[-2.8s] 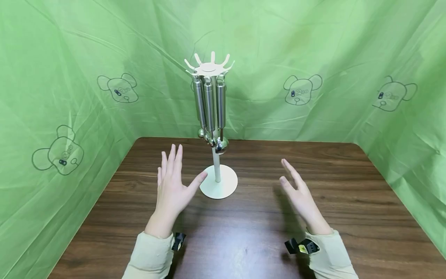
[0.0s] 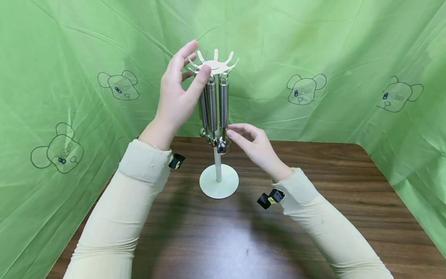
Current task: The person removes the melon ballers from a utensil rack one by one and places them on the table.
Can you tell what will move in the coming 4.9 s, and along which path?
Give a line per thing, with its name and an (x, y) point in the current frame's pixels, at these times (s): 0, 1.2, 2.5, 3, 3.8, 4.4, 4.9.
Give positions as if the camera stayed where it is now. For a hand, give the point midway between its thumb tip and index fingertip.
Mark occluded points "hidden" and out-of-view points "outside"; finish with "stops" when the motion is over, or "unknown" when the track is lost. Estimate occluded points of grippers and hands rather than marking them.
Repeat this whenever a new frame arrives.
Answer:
large steel melon baller: (224, 114) (228, 115) (250, 133) (257, 150) (261, 168) (256, 179) (255, 186)
left hand: (200, 53) (205, 61) stops
right hand: (227, 130) (223, 134) (243, 152) (250, 167) (254, 183) (252, 191) (252, 194)

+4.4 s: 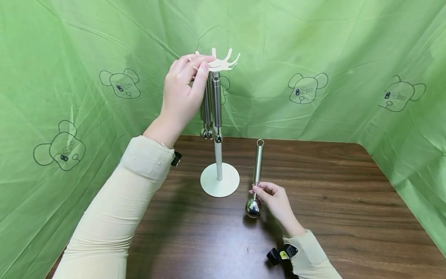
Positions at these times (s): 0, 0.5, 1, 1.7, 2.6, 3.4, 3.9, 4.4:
large steel melon baller: (257, 177) (256, 184) (253, 191) (254, 195) (252, 197) stops
right hand: (253, 189) (253, 193) (251, 198) (252, 200) (252, 201) stops

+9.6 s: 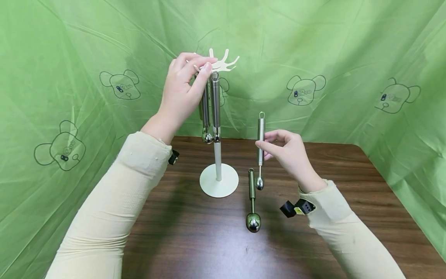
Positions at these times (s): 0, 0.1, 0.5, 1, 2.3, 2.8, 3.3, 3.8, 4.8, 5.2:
small steel melon baller: (261, 151) (262, 154) (265, 165) (268, 177) (271, 195) (269, 196) (266, 197) stops
right hand: (259, 141) (259, 144) (264, 154) (266, 166) (270, 185) (267, 188) (264, 189) stops

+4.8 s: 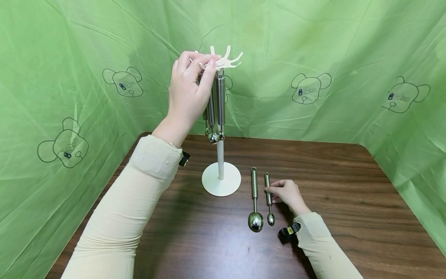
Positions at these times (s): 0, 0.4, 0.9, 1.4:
right hand: (266, 190) (266, 190) (269, 182) (263, 166)

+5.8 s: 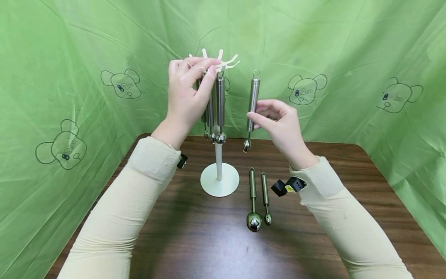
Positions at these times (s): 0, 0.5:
small steel melon baller: (252, 112) (265, 129)
right hand: (250, 110) (263, 126)

